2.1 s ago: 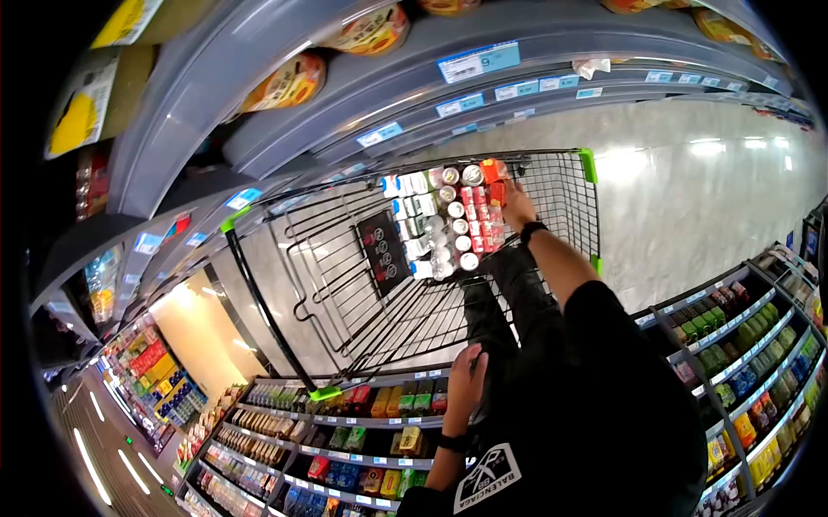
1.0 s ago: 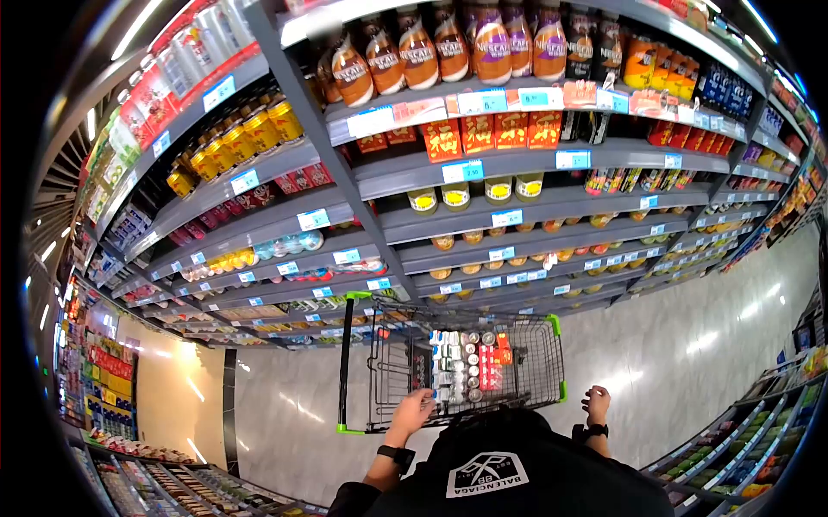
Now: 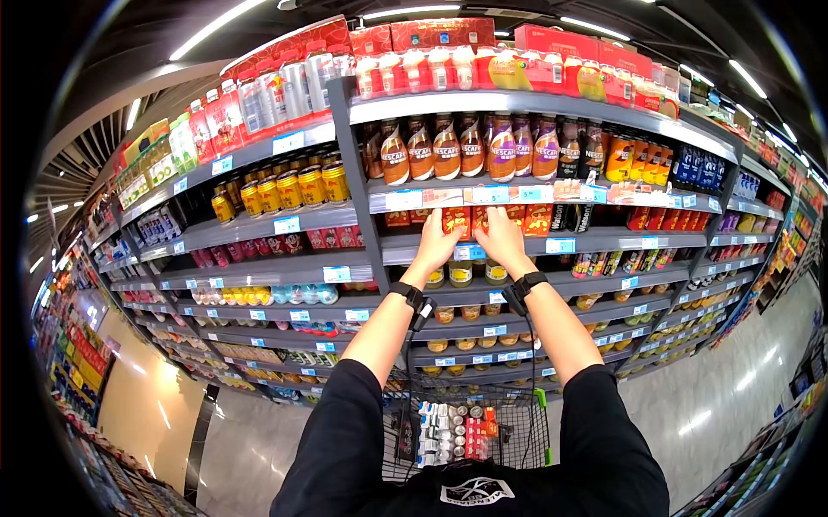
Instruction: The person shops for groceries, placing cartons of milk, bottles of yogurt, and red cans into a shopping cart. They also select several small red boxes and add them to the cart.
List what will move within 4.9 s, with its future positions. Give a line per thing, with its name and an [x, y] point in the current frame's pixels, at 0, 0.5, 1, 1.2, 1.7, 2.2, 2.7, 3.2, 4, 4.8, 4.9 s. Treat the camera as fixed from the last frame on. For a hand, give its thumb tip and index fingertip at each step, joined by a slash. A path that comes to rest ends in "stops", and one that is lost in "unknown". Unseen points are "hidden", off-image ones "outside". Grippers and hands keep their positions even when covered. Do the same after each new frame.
small red drink box: [455, 221] [462, 230] [432, 374] [416, 436] [432, 494] [437, 503] [435, 498] [437, 495] [474, 454] [490, 451] [490, 451]
small red drink box: [481, 218] [493, 232] [507, 367] [516, 428] [506, 448] [491, 443] [490, 450] [490, 438] stops
left hand: [463, 225]/[448, 198] [458, 233]/[454, 219] [438, 378]/[424, 364] [422, 439]/[410, 429] [436, 498]/[426, 489] [442, 510]/[431, 502] [439, 505]/[427, 499] [442, 503]/[429, 498] [459, 472]/[450, 466] [441, 480]/[435, 475] [434, 480]/[429, 475]
right hand: [478, 226]/[490, 212] [498, 242]/[502, 214] [507, 364]/[518, 353] [516, 422]/[524, 420] [500, 444]/[511, 447] [486, 446]/[494, 447] [483, 445]/[491, 451] [481, 450]/[491, 441] [477, 448]/[476, 453] [497, 453]/[494, 455] [498, 451]/[494, 454]

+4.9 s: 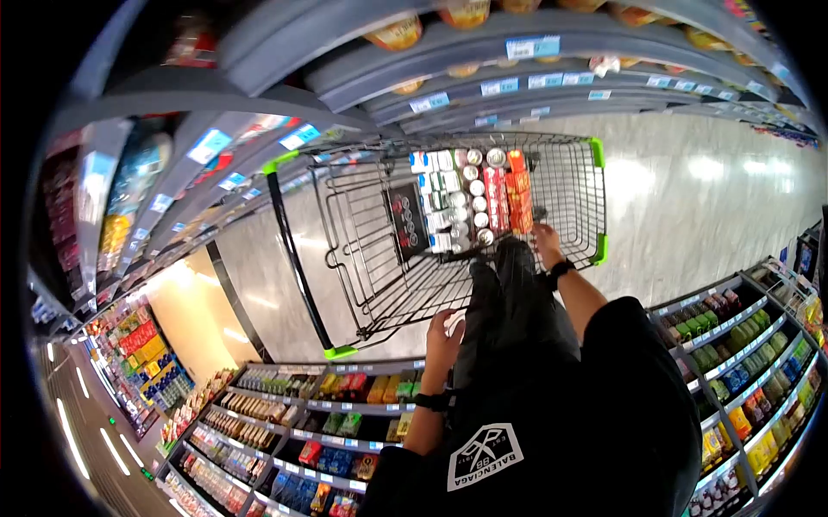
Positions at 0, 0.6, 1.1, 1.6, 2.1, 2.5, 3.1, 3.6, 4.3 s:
small red drink box: hidden hidden hidden hidden hidden hidden [516, 273] [537, 321] [536, 353]
small red drink box: hidden hidden hidden hidden hidden hidden [643, 225] [609, 230] [523, 146]
left hand: [462, 319]/[453, 307] [420, 321]/[412, 307] [456, 325]/[449, 304] unknown
right hand: [535, 220]/[530, 223] [589, 305]/[588, 300] [650, 223]/[650, 211] unknown

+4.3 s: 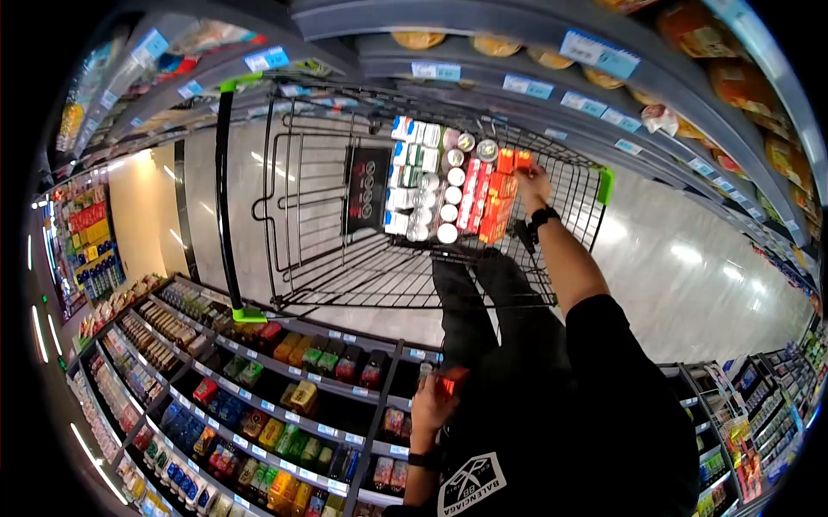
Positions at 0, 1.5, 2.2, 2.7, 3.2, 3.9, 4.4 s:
shopping cart with green corners: [420, 207] [420, 207] [428, 201] [421, 208] [464, 217] [529, 252] [554, 273]
small red drink box: [449, 384] [535, 199] stops
small red drink box: [523, 162] [539, 174] stops
left hand: [456, 392]/[441, 369] [432, 349]/[423, 326] [253, 275]/[243, 269] [264, 292]/[250, 288] [324, 328]/[311, 325] [356, 337]/[346, 335] [375, 339]/[363, 331]
right hand: [513, 166]/[528, 160] [518, 304]/[524, 295] [529, 408]/[530, 401] [518, 418]/[516, 413] [528, 404]/[527, 398] [608, 418]/[609, 412] [611, 399]/[613, 389]

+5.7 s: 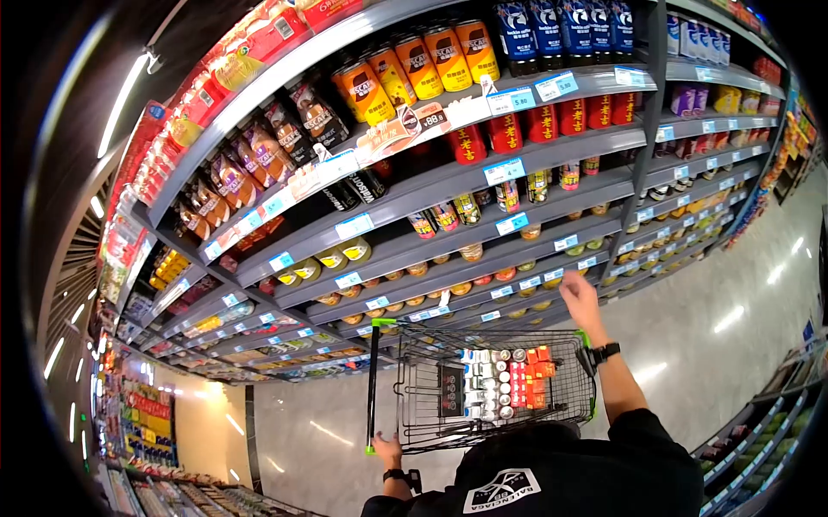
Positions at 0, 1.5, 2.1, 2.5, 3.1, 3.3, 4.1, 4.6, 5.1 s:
red herbal tea can: [505, 132] [498, 130] [459, 306] [437, 423] [433, 448] [434, 448] [431, 436] [465, 450] [506, 473]
red herbal tea can: [467, 143] [467, 143] [467, 143] [467, 143] [461, 143] [465, 143] [523, 347] [567, 390] [551, 369]
left hand: [397, 431]/[377, 429] [467, 414]/[462, 406] [468, 414]/[440, 395] [457, 421]/[422, 410] [450, 449]/[421, 438] [448, 451]/[421, 437] [439, 444]/[415, 421] [468, 459]/[458, 433] [517, 473]/[495, 462]
right hand: [562, 286]/[565, 273] [484, 137]/[507, 110] [449, 331]/[460, 280] [430, 357]/[427, 343] [443, 140]/[470, 130] [447, 142]/[474, 129] [512, 348]/[530, 329] [560, 391]/[581, 376] [547, 375]/[558, 363]

